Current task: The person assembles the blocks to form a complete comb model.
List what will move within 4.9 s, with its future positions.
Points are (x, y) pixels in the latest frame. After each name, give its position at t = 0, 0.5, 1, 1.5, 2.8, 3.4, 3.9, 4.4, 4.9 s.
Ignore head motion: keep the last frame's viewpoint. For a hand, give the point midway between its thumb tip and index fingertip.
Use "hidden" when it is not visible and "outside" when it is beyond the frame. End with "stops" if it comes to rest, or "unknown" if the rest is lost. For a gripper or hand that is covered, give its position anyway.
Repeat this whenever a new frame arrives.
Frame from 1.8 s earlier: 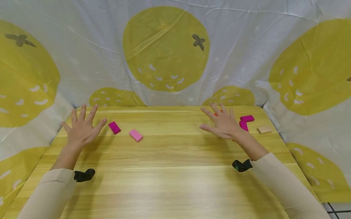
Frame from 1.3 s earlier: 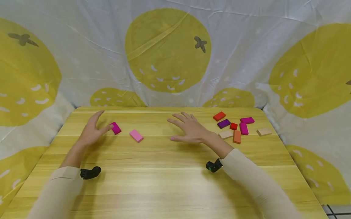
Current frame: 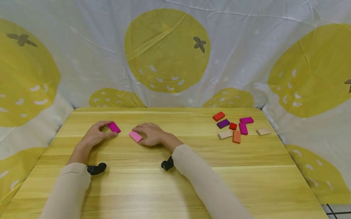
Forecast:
magenta rectangular block: (114, 128) (114, 128) (130, 120) (151, 116) (171, 117) stops
light pink rectangular block: (135, 136) (138, 136) (154, 130) (167, 129) (174, 129) stops
left hand: (110, 128) (111, 127) (127, 119) (148, 117) (165, 114) (167, 114) (167, 114) (167, 112) (170, 119)
right hand: (130, 136) (135, 137) (150, 131) (163, 130) (171, 128) (170, 127) (170, 126) (170, 125) (192, 117)

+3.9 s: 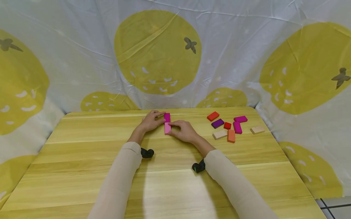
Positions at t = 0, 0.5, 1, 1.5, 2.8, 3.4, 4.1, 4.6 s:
natural wood rectangular block: (220, 134) (220, 134) (220, 134) (220, 134) (220, 134) (217, 132) (195, 132) (176, 138)
left hand: (161, 116) (161, 114) (164, 121) stops
right hand: (164, 128) (165, 127) (186, 118) (212, 113) (215, 135) (212, 133) (190, 135) (172, 139)

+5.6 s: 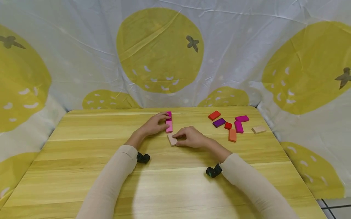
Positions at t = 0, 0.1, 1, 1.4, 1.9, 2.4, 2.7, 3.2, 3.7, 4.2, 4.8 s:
small red cube block: (228, 126) (228, 126) (228, 126) (228, 126) (228, 126) (228, 126) (228, 126) (228, 126) (228, 125) (224, 123) (211, 127)
right hand: (170, 141) (169, 141) (167, 141) (167, 142) (169, 139) (191, 130) (206, 127) (225, 124) (224, 125) (219, 124) (205, 129)

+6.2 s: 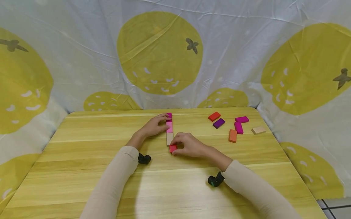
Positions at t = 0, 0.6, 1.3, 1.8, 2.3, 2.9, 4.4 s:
right hand: (167, 150) (165, 151) (167, 151) (167, 150) (173, 145) (195, 131) (215, 123)

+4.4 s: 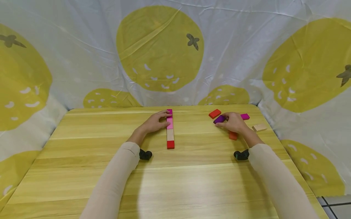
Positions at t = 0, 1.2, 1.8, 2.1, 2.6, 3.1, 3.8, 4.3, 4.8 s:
purple rectangular block: (219, 120) (207, 126) (193, 136) (186, 142) (178, 150) (173, 155) stops
right hand: (216, 121) (203, 126) (189, 137) (182, 143) (173, 152) (168, 158) stops

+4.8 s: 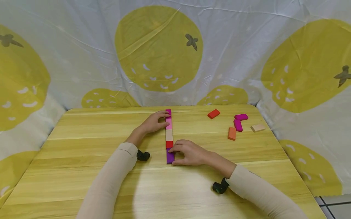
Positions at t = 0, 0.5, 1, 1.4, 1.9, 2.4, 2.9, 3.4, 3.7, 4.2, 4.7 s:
orange rectangular block: (232, 133) (232, 133) (232, 133) (232, 133) (232, 132) (227, 135) (216, 138) (201, 147) (193, 154) (181, 170) (176, 172)
left hand: (166, 120) (164, 118) (168, 141) (168, 147) stops
right hand: (166, 160) (170, 157) (199, 137) (217, 130) (224, 133) (220, 134) (209, 137) (194, 149) (186, 156) (175, 172) (172, 174)

